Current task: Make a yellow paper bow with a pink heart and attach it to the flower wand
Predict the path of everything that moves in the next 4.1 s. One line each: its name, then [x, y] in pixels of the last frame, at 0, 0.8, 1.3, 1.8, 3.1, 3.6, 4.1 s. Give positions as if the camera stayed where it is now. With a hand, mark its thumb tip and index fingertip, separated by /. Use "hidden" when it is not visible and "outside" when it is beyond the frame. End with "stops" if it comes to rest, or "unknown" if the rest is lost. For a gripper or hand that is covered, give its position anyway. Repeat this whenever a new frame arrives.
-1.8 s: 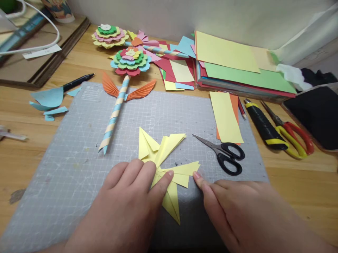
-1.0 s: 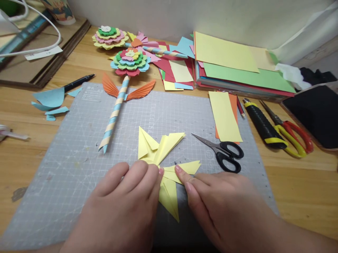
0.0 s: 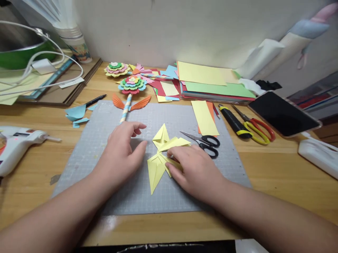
yellow paper bow: [162, 155] [153, 158] [156, 157] [160, 156] [157, 159] stops
white hot glue gun: [14, 145] [14, 145] [14, 145] [14, 145] hidden outside outside
large light blue paper scrap: [77, 112] [77, 112] [77, 112] [77, 112] [77, 112] [83, 107] hidden
left hand: [143, 140]/[146, 129] [125, 128]/[126, 121] [128, 130]/[129, 124] [144, 149]/[153, 146] unknown
right hand: [169, 163]/[169, 161] [170, 160]/[165, 143] [171, 158]/[173, 151] [202, 123]/[200, 121] [202, 124]/[195, 121] stops

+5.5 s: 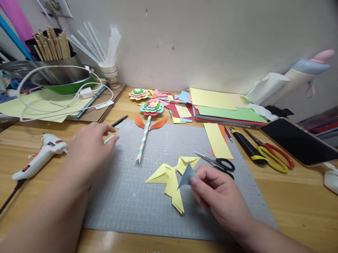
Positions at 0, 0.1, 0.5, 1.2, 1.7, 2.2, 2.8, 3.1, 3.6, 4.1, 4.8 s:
large light blue paper scrap: [187, 176] [187, 175] [185, 171] [162, 168] [117, 138] stops
small light blue paper strip: [109, 139] [110, 140] [125, 134] [178, 176] [190, 166] [181, 186] [180, 192] [179, 187] stops
left hand: [122, 137]/[118, 136] [115, 138]/[110, 138] [126, 136]/[125, 140] [166, 170]/[165, 174] [149, 150]/[147, 144] [182, 184]/[179, 190] [180, 184]/[176, 188] [175, 182]/[181, 181] [178, 187]/[183, 193] [181, 185]/[180, 194] [181, 181]/[176, 200]
right hand: [189, 177]/[199, 190] [190, 176]/[199, 190] [190, 172]/[198, 189] [185, 176]/[189, 181] [192, 164]/[193, 170] [182, 181]/[184, 190] [183, 186]/[187, 193] [181, 186]/[183, 192] [180, 186]/[186, 192] [178, 189]/[184, 194] [184, 185]/[186, 196]

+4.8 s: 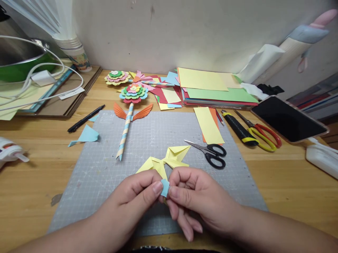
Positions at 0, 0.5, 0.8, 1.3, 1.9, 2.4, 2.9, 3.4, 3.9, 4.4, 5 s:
small light blue paper strip: [165, 188] [165, 194] [163, 203] [166, 199] [165, 207] [166, 204] [165, 196] [163, 189] [168, 194] [164, 190] [166, 190]
left hand: [165, 181]/[160, 205] [166, 190]/[164, 216] [164, 191]/[155, 220] [162, 198]/[158, 210] [158, 209]/[154, 217] [159, 202]/[159, 220] [160, 211]/[159, 237] [159, 190]/[158, 200] [158, 193]/[169, 189] [163, 194]/[165, 193] [166, 186]/[162, 194]
right hand: [167, 187]/[171, 197] [161, 202]/[171, 202] [159, 212]/[171, 211] [172, 204]/[171, 213] [171, 212]/[180, 229] [170, 204]/[176, 217] [178, 212]/[192, 228] [166, 201]/[168, 215] [165, 204]/[169, 210] [163, 205]/[170, 203] [173, 197]/[178, 203]

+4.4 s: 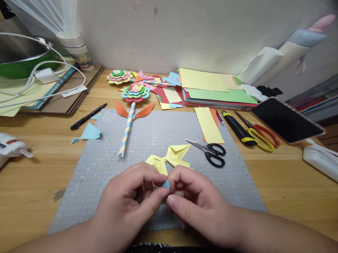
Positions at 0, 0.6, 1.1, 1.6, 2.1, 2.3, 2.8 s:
small light blue paper strip: [166, 186] [168, 185] [165, 195] [166, 201] [165, 194] [166, 186] [164, 180]
left hand: [165, 189]/[167, 188] [167, 181]/[164, 190] [168, 185]/[161, 202] [169, 188]/[163, 207] [168, 182]/[162, 200] [168, 180]/[160, 197] [165, 180]/[160, 193]
right hand: [166, 199]/[172, 198] [174, 192]/[179, 197] [165, 197]/[172, 204] [165, 201]/[172, 209] [164, 196]/[173, 202] [165, 190]/[175, 196] [162, 184]/[173, 193]

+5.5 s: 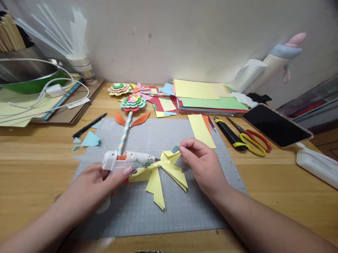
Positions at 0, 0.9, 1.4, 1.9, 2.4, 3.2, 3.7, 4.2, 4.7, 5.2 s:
white hot glue gun: [125, 163] [124, 170] [124, 171] [123, 171] [121, 172] [125, 170] [127, 169] [130, 163] [69, 159] [36, 157]
small light blue paper strip: [175, 149] [174, 149] [174, 149] [174, 149] [174, 149] [167, 164] [166, 165] [166, 166] [168, 160] [169, 166]
left hand: [131, 165]/[121, 186] [126, 177]/[121, 191] [128, 179]/[118, 195] [124, 180]/[122, 187] [122, 180]/[116, 194] unknown
right hand: [179, 147]/[180, 150] [179, 147]/[179, 150] [179, 147]/[179, 150] [178, 147]/[178, 150] [178, 147]/[178, 150] [172, 162]/[171, 168] [171, 164]/[170, 168] [171, 163]/[170, 168] [173, 157]/[174, 162] [171, 165]/[175, 167]

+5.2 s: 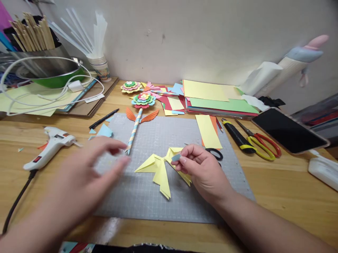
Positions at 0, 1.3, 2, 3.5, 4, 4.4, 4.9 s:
small light blue paper strip: [176, 158] [168, 178] [163, 157] stops
right hand: [178, 157]/[181, 159] [173, 177]/[176, 183] [170, 154]/[171, 160] [169, 165]/[165, 162] [170, 162]/[167, 164] [172, 161]/[167, 161] [175, 166]/[163, 164]

